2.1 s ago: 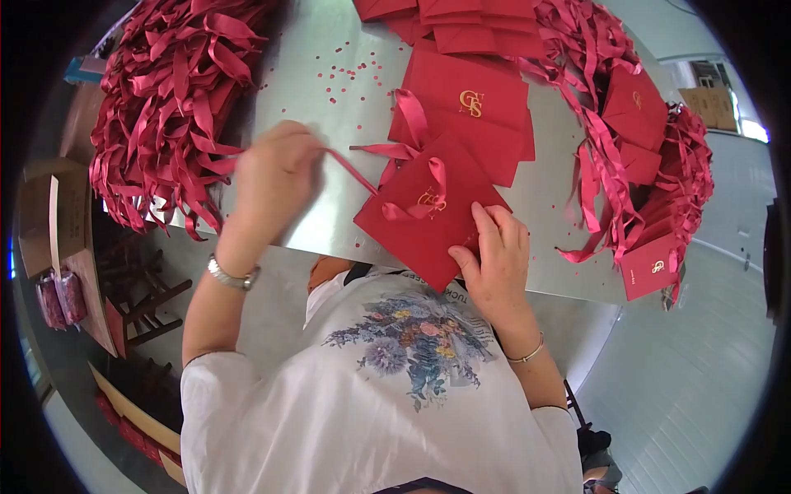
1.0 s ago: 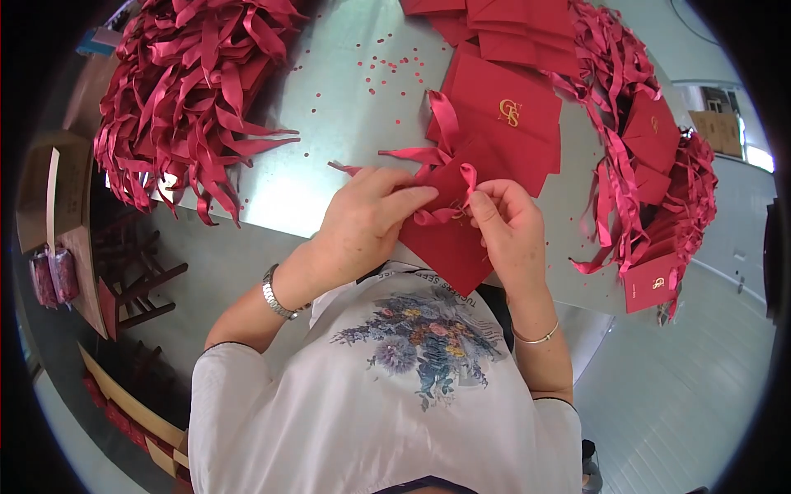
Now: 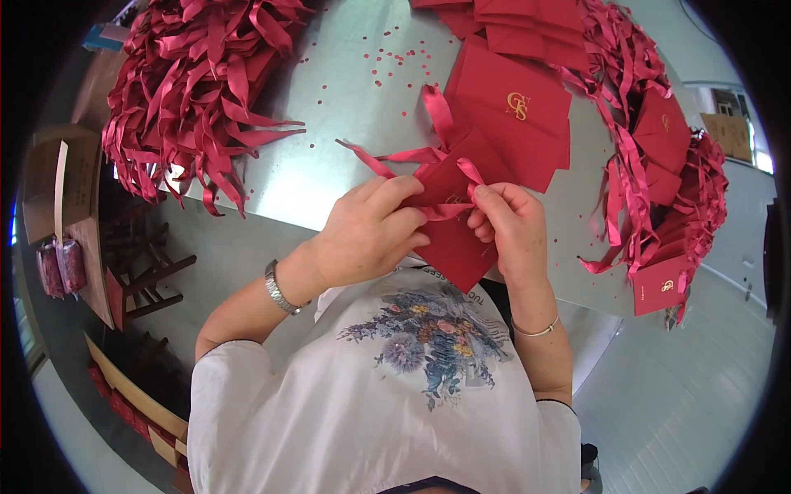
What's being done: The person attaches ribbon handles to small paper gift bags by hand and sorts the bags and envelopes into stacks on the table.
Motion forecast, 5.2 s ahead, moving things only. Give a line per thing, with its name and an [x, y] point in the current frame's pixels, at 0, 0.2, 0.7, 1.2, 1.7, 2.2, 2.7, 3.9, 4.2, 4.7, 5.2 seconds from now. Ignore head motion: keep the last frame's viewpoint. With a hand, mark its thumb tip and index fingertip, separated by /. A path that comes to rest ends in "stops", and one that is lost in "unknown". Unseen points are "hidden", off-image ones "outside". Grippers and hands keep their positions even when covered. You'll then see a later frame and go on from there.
red paper gift bag with gold logo: [465, 215] [464, 214] [460, 211] [457, 207] [459, 205] [458, 206] [458, 201] [602, 224] [674, 294] [643, 274] [664, 240]
pink satin ribbon: [455, 209] [451, 209] [449, 203] [451, 208] [433, 183] [427, 181] [428, 176] [602, 187] [695, 297] [664, 267] [682, 232]
left hand: [416, 227]/[414, 218] [414, 221]/[413, 207] [407, 221]/[415, 201] [377, 183]/[388, 178] [349, 133]/[359, 121] [412, 120]/[417, 116] [345, 85]/[356, 62] [443, 176]/[449, 121] [425, 155]/[432, 130] [422, 168]/[430, 155] [415, 177]/[426, 167]
right hand: [480, 185]/[470, 201] [478, 185]/[470, 200] [480, 191]/[469, 202] [443, 242]/[452, 235] [434, 246]/[447, 239] [433, 248]/[445, 240] [430, 244]/[444, 236] [625, 260]/[629, 254] [668, 322]/[667, 315] [645, 284]/[658, 302] [660, 242]/[677, 266]

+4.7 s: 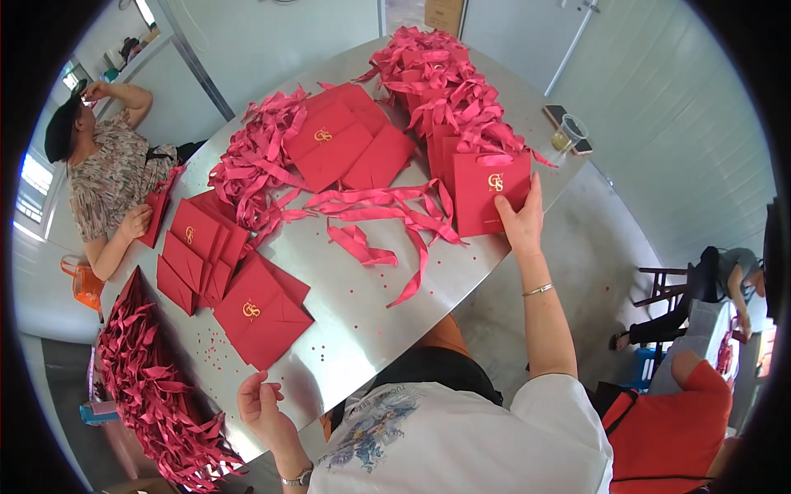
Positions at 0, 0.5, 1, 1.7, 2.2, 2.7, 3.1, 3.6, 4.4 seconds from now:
red paper gift bag with gold logo: [492, 193] [473, 144] [481, 166] [473, 172] stops
red paper gift bag with gold logo: [261, 314] [261, 314] [261, 314] [261, 314] [273, 315] [294, 363] [310, 377] [313, 379] [332, 388]
pink satin ribbon: [496, 159] [474, 115] [483, 134] hidden hidden hidden hidden hidden hidden
pink satin ribbon: [360, 245] [360, 245] [360, 245] hidden hidden [319, 286] [328, 300] stops
left hand: [264, 386]/[259, 377] [267, 392]/[264, 383] [265, 394]/[262, 386] [239, 330]/[227, 316] [263, 300]/[246, 288] [278, 344]/[268, 326] [294, 357]/[291, 342] [296, 362]/[291, 345] [297, 359]/[297, 356]
right hand: [503, 193]/[537, 175] [474, 150]/[512, 130] [485, 165]/[519, 144] [330, 210]/[348, 205] [301, 260]/[307, 252] [294, 335]/[292, 330] [302, 346]/[302, 342] [296, 348]/[306, 348] [315, 366]/[311, 350]

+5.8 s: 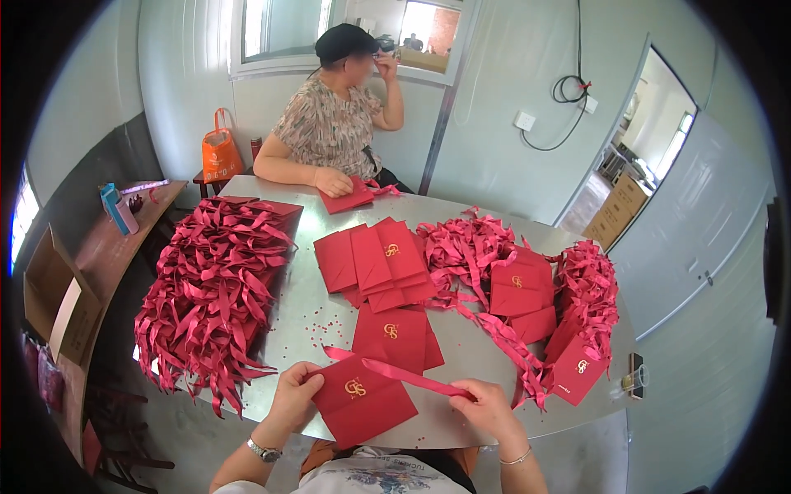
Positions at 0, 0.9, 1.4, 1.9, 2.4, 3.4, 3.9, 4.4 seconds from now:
red paper gift bag with gold logo: [362, 398] [394, 422] [389, 426] [392, 427] [393, 428] [401, 418] [394, 413] [398, 410]
pink satin ribbon: [405, 375] [408, 388] [405, 392] [403, 394] [406, 398] [407, 392] [401, 394] [395, 391]
left hand: [321, 377]/[325, 374] [361, 412]/[367, 404] [361, 416]/[367, 409] [361, 421]/[367, 411] [361, 421]/[363, 415] [362, 421]/[363, 413] [361, 423]/[366, 418] [353, 419]/[360, 414]
right hand: [452, 400]/[451, 384] [383, 417]/[387, 417] [377, 415]/[383, 420] [375, 419]/[386, 425] [375, 422]/[380, 424] [371, 422]/[382, 425] [375, 429]/[383, 431] [398, 441]/[400, 432]

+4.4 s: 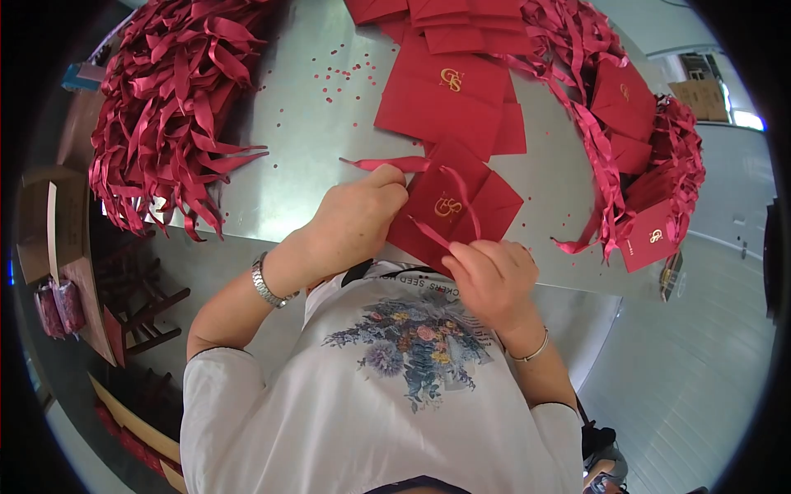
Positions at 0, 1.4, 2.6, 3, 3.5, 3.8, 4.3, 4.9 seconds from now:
red paper gift bag with gold logo: [455, 207] [448, 211] [441, 208] [474, 206] [469, 206] [456, 206] [454, 211] [454, 220]
pink satin ribbon: [455, 177] [425, 194] [404, 187] [409, 122] [470, 121] [466, 119] [452, 119] [454, 125]
pink satin ribbon: hidden hidden hidden [613, 253] [607, 237] [605, 196] [595, 182] [573, 178]
left hand: [384, 212]/[395, 205] [356, 152]/[354, 145] [324, 174]/[328, 158] [264, 174]/[256, 142] [439, 172]/[448, 139] [450, 167]/[452, 145] [448, 178]/[457, 167] [443, 182]/[460, 167]
right hand: [449, 259]/[457, 247] [440, 260]/[471, 218] [433, 286]/[456, 232] [510, 264]/[509, 240] [554, 250]/[560, 249] [507, 213]/[513, 209] [478, 181]/[485, 182] [472, 181]/[482, 193]

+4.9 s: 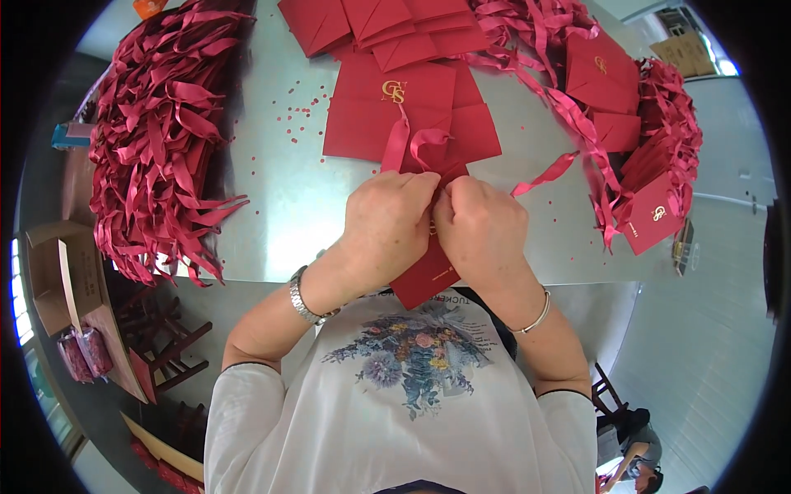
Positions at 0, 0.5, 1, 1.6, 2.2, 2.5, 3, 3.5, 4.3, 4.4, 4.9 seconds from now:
red paper gift bag with gold logo: [434, 237] [414, 256] [415, 260] [411, 260] [415, 256] [416, 249] [414, 259] [417, 263] stops
pink satin ribbon: [418, 141] [407, 161] [401, 170] [379, 197] [377, 191] [374, 185] [375, 189] [384, 192] stops
pink satin ribbon: [539, 180] [515, 205] [494, 229] [460, 178] [468, 179] [435, 280] [439, 196] [434, 211] [422, 208] [420, 204] [428, 214]
left hand: [417, 200]/[432, 182] [411, 201]/[418, 200] [396, 208]/[402, 204] [333, 228]/[333, 200] [351, 255]/[350, 235] [351, 251]/[347, 236] [356, 253]/[350, 241] [372, 251]/[369, 236] [370, 252]/[371, 245] [370, 249]/[370, 241] [369, 243]/[374, 236]
right hand: [445, 194]/[458, 205] [428, 219]/[437, 218] [426, 280]/[431, 267] [427, 283]/[426, 268] [526, 247]/[521, 226] [480, 365]/[463, 368] [446, 279]/[446, 267] [396, 251]/[406, 252] [393, 251]/[407, 258] [391, 250]/[407, 256] [395, 256]/[404, 255]

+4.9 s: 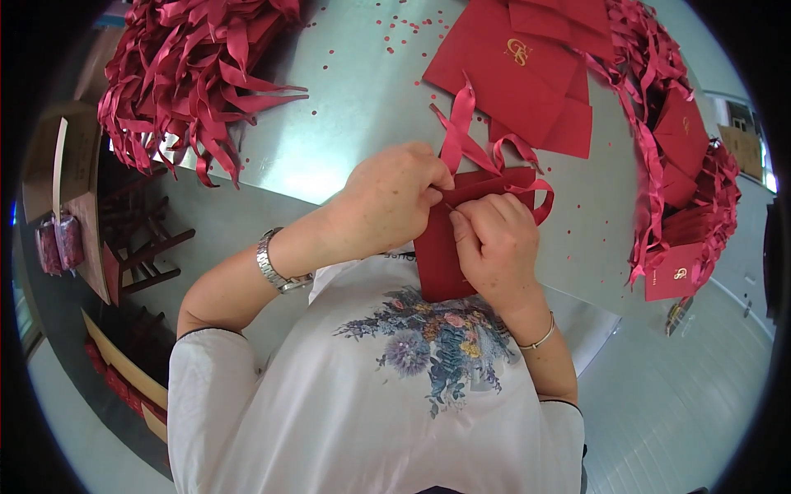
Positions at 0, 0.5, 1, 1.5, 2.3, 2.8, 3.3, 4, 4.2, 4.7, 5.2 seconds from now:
red paper gift bag with gold logo: [472, 233] [468, 235] [471, 233] [466, 232] [463, 224] [457, 221] [453, 224] [452, 218] [507, 245] [656, 305] [653, 262]
pink satin ribbon: [544, 188] [540, 191] [539, 181] [542, 194] [487, 252] [459, 184] [449, 183] [435, 175] [492, 211] [674, 304] [671, 258]
bunch of pink satin ribbons: [646, 154] [646, 154] [646, 154] [646, 154] [646, 154] [646, 154] [646, 154] [646, 154] [646, 154] [632, 186] [582, 194]
left hand: [429, 192]/[437, 186] [424, 194]/[432, 186] [420, 192]/[433, 185] [414, 195]/[427, 191] [412, 164]/[415, 165] [432, 107]/[454, 94] [471, 97]/[473, 95] [377, 188]/[368, 178] [437, 210]/[422, 190] [633, 212]/[658, 214] [591, 215]/[610, 221]
right hand: [454, 216]/[463, 218] [451, 212]/[459, 218] [444, 198]/[455, 212] [430, 215]/[444, 220] [462, 264]/[518, 220] [460, 264]/[498, 221] [460, 267]/[488, 227] [458, 264]/[506, 229] [534, 268]/[565, 244] [651, 330]/[655, 327] [651, 285]/[656, 294]

